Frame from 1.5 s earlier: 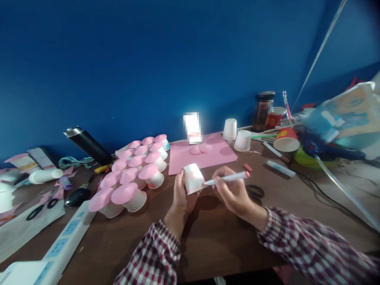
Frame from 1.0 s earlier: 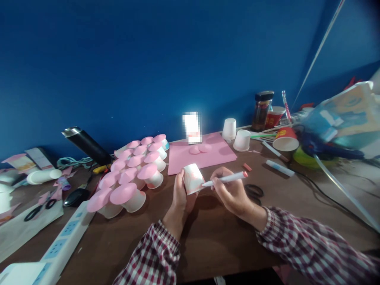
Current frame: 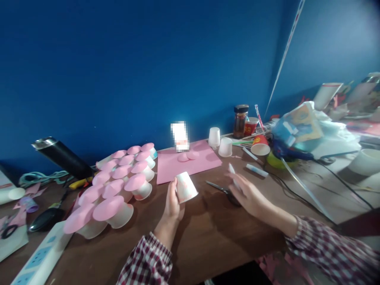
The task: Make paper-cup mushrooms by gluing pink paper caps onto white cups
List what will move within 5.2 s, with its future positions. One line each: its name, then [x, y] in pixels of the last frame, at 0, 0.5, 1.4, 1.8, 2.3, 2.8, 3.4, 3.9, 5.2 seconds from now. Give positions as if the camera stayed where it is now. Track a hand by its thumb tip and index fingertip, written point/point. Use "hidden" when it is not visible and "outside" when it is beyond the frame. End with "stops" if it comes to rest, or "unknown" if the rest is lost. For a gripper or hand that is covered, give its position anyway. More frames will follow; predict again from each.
white paper cup: [185, 187] [189, 189] [194, 192] [196, 193] [197, 195] [201, 195] stops
white marker pen: [234, 174] [242, 168] [247, 175] stops
clear glue tube: [256, 170] [256, 170] [256, 170] [254, 168] [212, 165] [208, 174] [209, 176] [208, 179] [211, 181]
right hand: [230, 187]/[224, 176] [247, 174]/[242, 163] [255, 171]/[254, 166] [260, 171]/[256, 163] [220, 160]/[220, 164] [214, 165]/[215, 174] [212, 176]/[213, 177] [211, 181]/[213, 181] [213, 185]/[214, 183]

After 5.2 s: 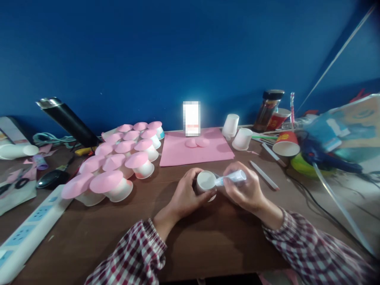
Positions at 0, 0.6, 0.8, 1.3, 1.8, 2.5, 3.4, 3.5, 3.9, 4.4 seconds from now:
clear glue tube: [230, 178] [230, 178] [230, 177] [229, 172] [226, 172] [227, 173] [229, 169] [228, 169] [247, 166] [247, 178]
left hand: [214, 190]/[207, 176] [214, 190]/[207, 176] [214, 190]/[206, 176] [214, 192]/[201, 174] [214, 192]/[198, 175] [214, 191]/[198, 175] [212, 190]/[197, 175] [212, 189]/[197, 175] [211, 185]/[200, 171] [207, 184]/[199, 170]
right hand: [223, 179]/[226, 178] [224, 178]/[227, 179] [224, 177]/[227, 179] [224, 166]/[228, 174] [222, 165]/[226, 174] [219, 169]/[228, 175] [224, 166]/[228, 170] [224, 167]/[226, 168] [243, 168]/[244, 161] [245, 177]/[246, 169]

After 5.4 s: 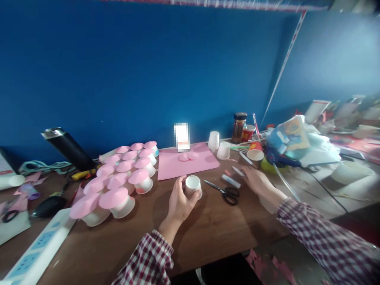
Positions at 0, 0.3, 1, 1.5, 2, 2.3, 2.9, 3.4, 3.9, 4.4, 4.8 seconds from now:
white paper cup: [193, 187] [192, 186] [192, 186] [188, 185] [186, 182] stops
pink paper cap: [193, 155] [193, 155] [191, 154] [203, 152] [213, 195] [210, 204] [197, 208] [195, 206] [205, 205] stops
black-handled scissors: [224, 192] [224, 192] [224, 192] [224, 192] [224, 192] [224, 192] [224, 190] [233, 199] [230, 215] stops
left hand: [197, 190]/[186, 176] [196, 190]/[186, 178] [188, 187]/[181, 175] [193, 189]/[181, 175] [196, 194]/[202, 199] [205, 198]/[205, 199] [195, 205]/[194, 205] [192, 203]/[189, 203] [201, 203]/[197, 204] [205, 203]/[200, 204] [205, 203]/[200, 204]
right hand: [242, 173]/[238, 168] [242, 171]/[239, 168] [191, 159]/[192, 152] [201, 153]/[199, 154] [212, 203]/[208, 184] [212, 217]/[206, 191] [230, 197]/[224, 192] [232, 199]/[224, 197] [233, 232]/[217, 220] [231, 236]/[218, 226] [231, 237]/[216, 224]

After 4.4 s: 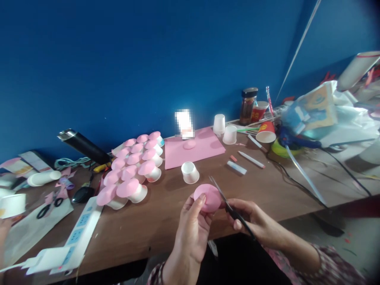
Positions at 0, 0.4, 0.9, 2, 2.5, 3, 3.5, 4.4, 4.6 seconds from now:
pink paper cap: [207, 198] [208, 198] [208, 198] [207, 198] [205, 199] [202, 195] [202, 190] [199, 196] [199, 199]
black-handled scissors: [229, 206] [228, 206] [228, 205] [228, 207] [231, 205] [230, 183] [228, 177] stops
left hand: [206, 194]/[202, 194] [206, 194]/[202, 194] [206, 193]/[203, 194] [204, 192]/[205, 190] [202, 193]/[202, 193] [195, 191]/[197, 188] [197, 187]/[200, 183] [195, 188]/[197, 187] [195, 188]/[198, 188]
right hand: [230, 225]/[219, 213] [230, 226]/[218, 212] [229, 225]/[218, 210] [229, 224]/[219, 212] [229, 215]/[223, 206] [240, 189]/[235, 182] [216, 195]/[212, 190] [202, 183]/[200, 180] [198, 188]/[198, 180]

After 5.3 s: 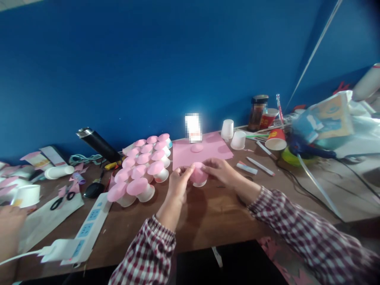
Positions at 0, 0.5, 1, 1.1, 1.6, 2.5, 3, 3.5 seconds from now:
left hand: [196, 164]/[192, 169] [196, 161]/[190, 166] [196, 164]/[191, 168] [196, 164]/[191, 168] [196, 164]/[192, 169] [192, 171]/[192, 169] stops
right hand: [199, 167]/[201, 168] [197, 162]/[199, 159] [197, 164]/[200, 160] [197, 163]/[200, 161] [199, 170]/[202, 165] stops

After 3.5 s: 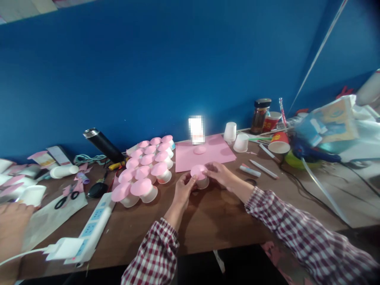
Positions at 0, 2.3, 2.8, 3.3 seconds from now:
white paper cup: [202, 182] hidden [155, 136] [160, 132]
pink paper cap: [199, 172] hidden [152, 127] [157, 122]
right hand: [201, 172]/[204, 167] [203, 200]/[194, 194] [203, 198]/[195, 193] [200, 204]/[193, 198]

